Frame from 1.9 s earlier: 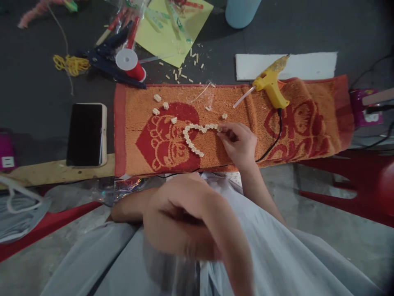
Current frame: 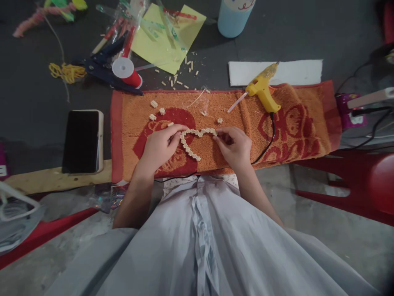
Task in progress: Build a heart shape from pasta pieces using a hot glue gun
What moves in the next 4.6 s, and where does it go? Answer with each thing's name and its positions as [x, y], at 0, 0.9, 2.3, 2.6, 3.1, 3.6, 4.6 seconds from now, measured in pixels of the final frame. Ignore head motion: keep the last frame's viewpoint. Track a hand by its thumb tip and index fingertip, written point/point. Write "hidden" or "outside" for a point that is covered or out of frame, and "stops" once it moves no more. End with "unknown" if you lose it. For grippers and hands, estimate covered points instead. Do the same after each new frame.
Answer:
left hand: [179, 134]/[187, 130] [178, 134]/[185, 130] [176, 135]/[182, 133] [176, 135]/[182, 133] [176, 135]/[183, 133] [201, 129]/[203, 129] [215, 129]/[213, 124]

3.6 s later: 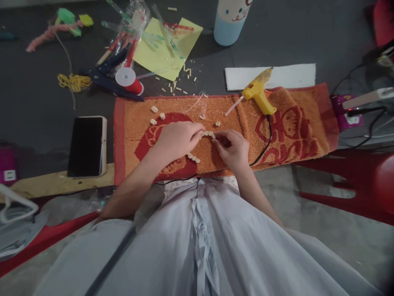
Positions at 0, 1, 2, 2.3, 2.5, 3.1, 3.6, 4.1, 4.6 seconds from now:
yellow hot glue gun: [257, 90] [257, 90] [257, 90] [258, 87] [256, 88] [315, 69] [274, 133] [263, 140] [265, 141]
small pasta piece: [214, 136] [218, 136] [222, 144] [221, 141] [220, 142] [213, 135] [208, 129] [207, 132] [207, 132]
left hand: [200, 132]/[202, 133] [213, 132]/[211, 127] [222, 145]/[218, 144] [222, 145]/[217, 142] [221, 147]/[217, 143] [212, 141]/[212, 136] [205, 136]/[206, 130] [206, 139]/[205, 132] [205, 139]/[205, 132]
right hand: [213, 140]/[213, 137] [220, 139]/[219, 137] [265, 124]/[265, 118] [259, 111]/[268, 103] [253, 101]/[264, 93] [311, 79]/[295, 84] [276, 146]/[260, 153] [263, 152]/[250, 164] [263, 153]/[259, 173]

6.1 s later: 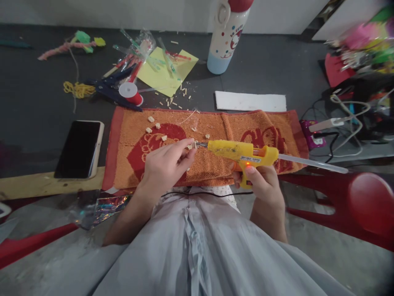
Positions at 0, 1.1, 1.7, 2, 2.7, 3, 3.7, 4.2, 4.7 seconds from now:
yellow hot glue gun: [244, 154] [244, 155] [244, 153] [244, 155] [245, 154] [246, 156] [268, 130] [249, 108] [245, 109]
small pasta piece: [195, 144] [195, 144] [196, 145] [195, 144] [196, 144] [195, 142] [196, 140] [208, 138] [211, 137]
left hand: [193, 149]/[193, 142] [193, 149]/[194, 141] [194, 150]/[195, 142] [192, 149]/[193, 140] [194, 149]/[194, 141] [192, 148]/[192, 140] [193, 144]/[192, 138] [209, 141]/[207, 139] [214, 139]/[208, 137]
right hand: [243, 166]/[233, 175] [243, 168]/[239, 184] [244, 164]/[238, 180] [244, 167]/[237, 178] [245, 166]/[237, 177] [247, 168]/[237, 177] [253, 140]/[257, 137] [245, 117]/[254, 111] [226, 131]/[231, 123]

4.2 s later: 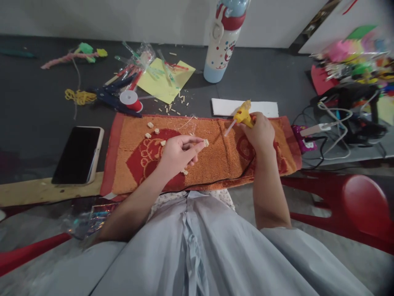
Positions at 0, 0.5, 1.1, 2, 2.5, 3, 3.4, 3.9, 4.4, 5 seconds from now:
small pasta piece: [206, 143] [208, 141] [211, 149] [205, 152] stops
left hand: [207, 146]/[204, 144] [211, 143]/[206, 142] [216, 149]/[210, 150] [195, 146]/[198, 147] [196, 147]/[196, 148] [196, 148]/[196, 149] [196, 148]/[196, 149] [187, 145]/[188, 141] [180, 169]/[171, 147] [179, 169]/[173, 150]
right hand: [240, 123]/[249, 117] [222, 136]/[227, 129] [211, 151]/[212, 151] [204, 154]/[206, 155] [203, 153]/[204, 154] stops

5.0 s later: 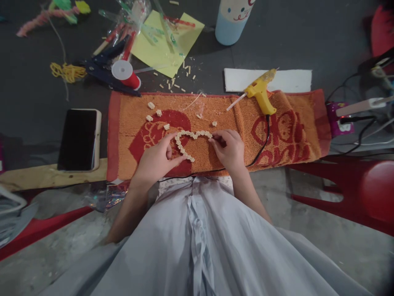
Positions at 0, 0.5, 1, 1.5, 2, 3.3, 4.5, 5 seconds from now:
partial heart of glued pasta: [189, 134] [189, 134] [189, 134] [189, 134] [189, 134] [189, 156] stops
left hand: [184, 156]/[177, 134] [183, 157]/[177, 135] [183, 157]/[177, 136] [183, 158]/[179, 139] [184, 156]/[182, 138] [203, 134]/[199, 137] stops

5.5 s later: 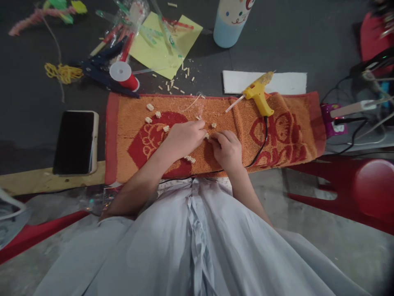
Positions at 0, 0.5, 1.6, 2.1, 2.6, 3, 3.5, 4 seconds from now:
partial heart of glued pasta: [190, 158] [190, 158] [190, 158] [190, 158] [190, 158] [190, 158] [190, 158] [189, 136]
left hand: [204, 136]/[198, 140] [202, 138]/[201, 136] [173, 147]/[172, 140] [169, 150]/[173, 142] [170, 152]/[174, 145] stops
right hand: [211, 138]/[208, 139] [210, 140]/[209, 138] [211, 140]/[209, 138] [214, 150]/[209, 145] [213, 149]/[209, 142] [213, 149]/[208, 143] [212, 142]/[209, 137] [210, 141]/[208, 139]

